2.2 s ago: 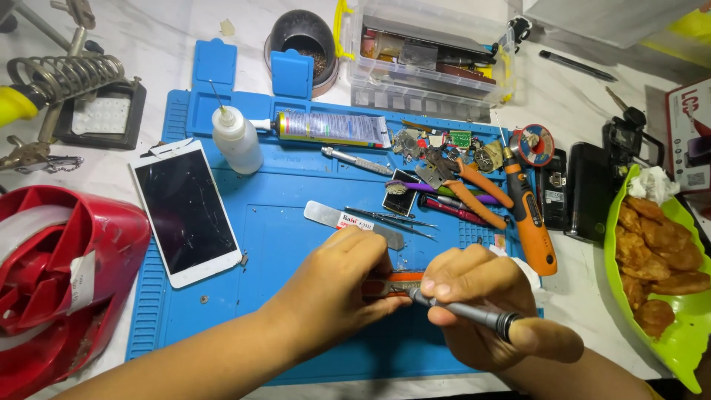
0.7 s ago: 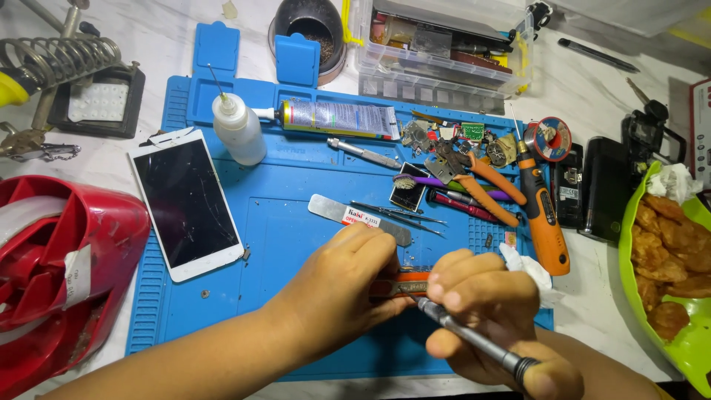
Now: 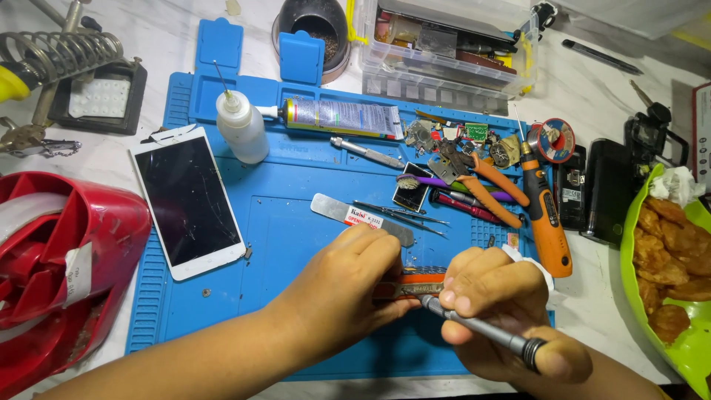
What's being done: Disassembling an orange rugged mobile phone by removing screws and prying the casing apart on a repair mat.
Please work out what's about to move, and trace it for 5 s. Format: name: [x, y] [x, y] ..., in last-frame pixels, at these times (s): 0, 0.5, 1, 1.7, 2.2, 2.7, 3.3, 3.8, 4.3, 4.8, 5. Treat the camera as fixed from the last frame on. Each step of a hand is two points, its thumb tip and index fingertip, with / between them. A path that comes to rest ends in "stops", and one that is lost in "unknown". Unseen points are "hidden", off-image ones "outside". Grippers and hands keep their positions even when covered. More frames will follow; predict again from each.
gray precision screwdriver: [478, 326] [475, 336] [521, 315] [477, 246] [495, 230] [555, 288] [535, 294] [522, 284] [507, 319] [532, 254] [529, 268]
left hand: [415, 305]/[384, 282] [411, 306]/[384, 284] [416, 307]/[385, 284] [413, 313]/[385, 285] [417, 311]/[390, 275] [415, 302]/[387, 276] [414, 303]/[382, 280] [413, 305]/[384, 281] [374, 290]/[376, 273] [378, 286]/[381, 274] [377, 284]/[381, 274]
right hand: [446, 324]/[543, 360] [446, 342]/[474, 327] [507, 311]/[480, 310] [475, 256]/[526, 205] [508, 220]/[553, 173] [551, 301]/[629, 296] [526, 302]/[601, 304] [509, 290]/[594, 283] [483, 318]/[476, 296] [532, 258]/[604, 237] [520, 272]/[598, 265]

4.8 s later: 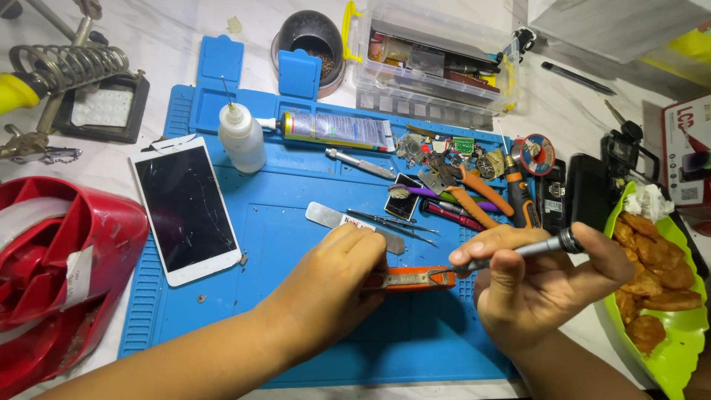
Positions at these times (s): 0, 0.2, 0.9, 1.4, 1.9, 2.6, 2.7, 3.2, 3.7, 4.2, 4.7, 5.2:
orange rugged phone: [392, 279] [393, 279] [393, 281] [391, 277] [391, 279] [394, 286] stops
gray precision screwdriver: [511, 253] [507, 265] [506, 291] [498, 312] [482, 343] [521, 273] [519, 273] [516, 240] [502, 232] [530, 254] [517, 246] [527, 248]
right hand: [511, 257]/[573, 237] [501, 269]/[567, 261] [497, 295]/[563, 303] [481, 317]/[464, 296] [464, 343]/[434, 322] [517, 279]/[566, 274] [511, 279]/[566, 274] [507, 241]/[548, 217] [491, 237]/[516, 205] [527, 261]/[571, 238] [508, 257]/[540, 230] [526, 253]/[564, 228]

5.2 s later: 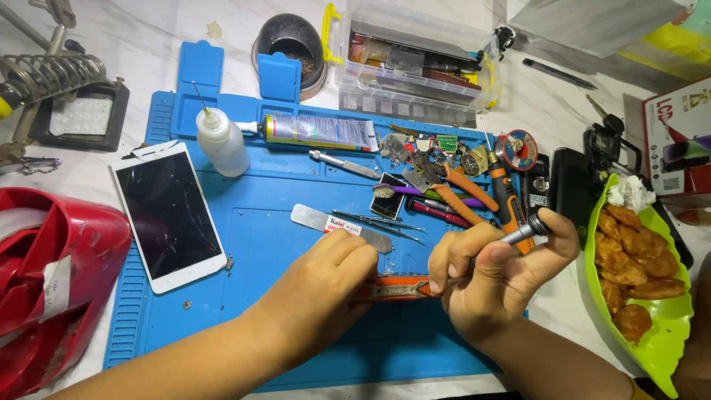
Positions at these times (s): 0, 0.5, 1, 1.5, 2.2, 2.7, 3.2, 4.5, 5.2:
gray precision screwdriver: [501, 242] [477, 217] [465, 237] [502, 249] [499, 243] [509, 256] [500, 285] [462, 278] [469, 302]
right hand: [500, 247]/[535, 220] [469, 223]/[481, 191] [455, 248]/[470, 218] [495, 255]/[541, 235] [499, 249]/[529, 224] [516, 260]/[550, 241] [492, 294]/[538, 292] [442, 297]/[507, 271] [440, 297]/[502, 326]

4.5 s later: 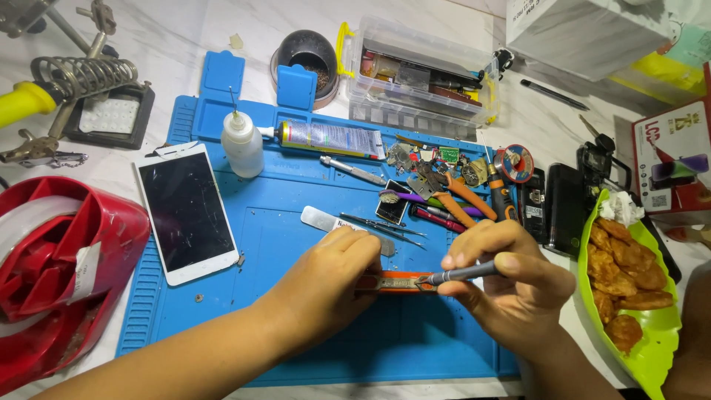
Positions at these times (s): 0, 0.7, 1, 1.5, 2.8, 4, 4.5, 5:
orange rugged phone: [383, 282] [383, 279] [380, 270] [382, 271] [376, 264] [379, 266] [375, 265] [370, 264]
gray precision screwdriver: [464, 272] [471, 293] [466, 279] [467, 266] [489, 264] [465, 269] [471, 257] [464, 268]
left hand: [364, 288]/[367, 276] [365, 284]/[365, 272] [362, 279]/[362, 262] [361, 281]/[360, 265] [362, 244]/[352, 258] [363, 242]/[350, 265] [352, 247]/[348, 263] [347, 253]/[348, 260]
right hand: [445, 291]/[506, 263] [443, 291]/[501, 311] [457, 280]/[490, 274] [458, 270]/[502, 254] [459, 271]/[557, 266] [439, 273]/[509, 267] [438, 268]/[521, 254] [454, 273]/[505, 261]

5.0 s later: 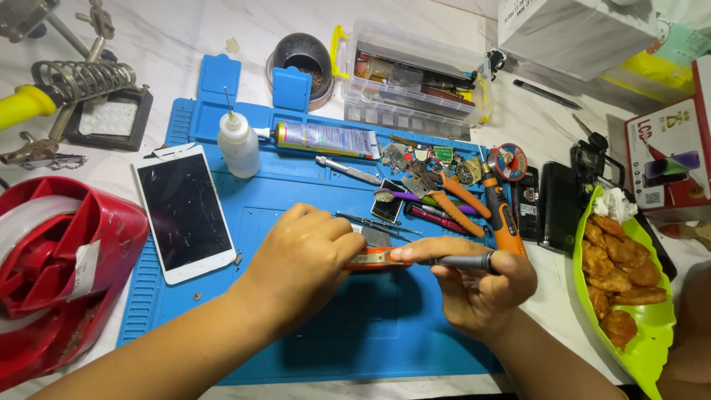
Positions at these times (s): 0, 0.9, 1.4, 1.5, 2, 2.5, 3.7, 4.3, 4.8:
orange rugged phone: [364, 261] [364, 265] [360, 262] [344, 260] [336, 259] [334, 256] [328, 245] [319, 245] [321, 248]
gray precision screwdriver: [453, 261] [464, 266] [455, 203] [454, 216] [422, 262] [421, 264] [402, 247] [389, 242] [397, 244]
left hand: [342, 251]/[343, 257] [354, 290]/[356, 267] [348, 210]/[355, 233] [355, 228]/[353, 215] [381, 275]/[352, 208] [375, 263]/[349, 212] [371, 253]/[335, 187] [359, 244]/[323, 209] [359, 250]/[324, 211]
right hand: [445, 268]/[492, 253] [436, 266]/[505, 278] [452, 232]/[477, 249] [445, 228]/[474, 222] [422, 274]/[407, 246] [416, 271]/[399, 245] [410, 248]/[388, 231] [386, 247]/[389, 246] [378, 254]/[394, 232]

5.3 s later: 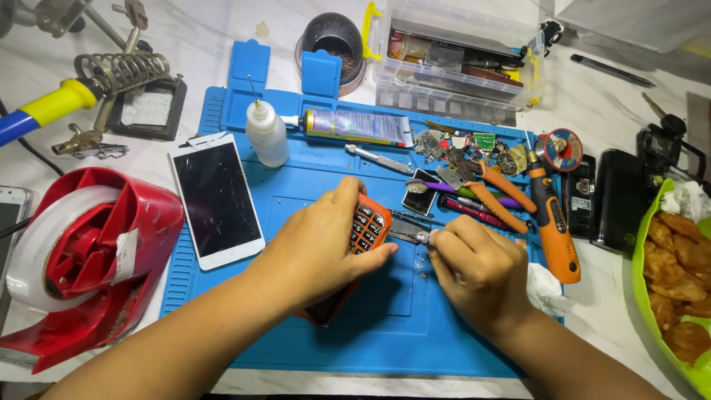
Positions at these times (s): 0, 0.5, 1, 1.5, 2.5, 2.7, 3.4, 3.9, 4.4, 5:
orange rugged phone: [355, 249] [358, 245] [358, 241] [354, 238] [357, 242] [357, 243] [356, 244] [356, 242] [359, 286] [357, 272]
gray precision screwdriver: [427, 239] [442, 247] [441, 238] [448, 243] [450, 251] [453, 249] [445, 245] [434, 238] [470, 248] [463, 250]
left hand: [395, 251]/[359, 207] [403, 250]/[365, 200] [403, 245]/[368, 197] [396, 237]/[360, 194] [397, 244]/[361, 202] [399, 245]/[362, 203] [398, 244]/[360, 205] [398, 248]/[368, 200] [408, 295]/[406, 246] [408, 264]/[393, 227]
right hand: [435, 235]/[441, 248] [429, 258]/[431, 237] [447, 240]/[426, 230] [427, 240]/[430, 241] [434, 247]/[437, 244] [433, 245]/[456, 244] [423, 250]/[444, 237] [435, 235]/[443, 236] [468, 247]/[475, 241] [464, 255]/[454, 239]

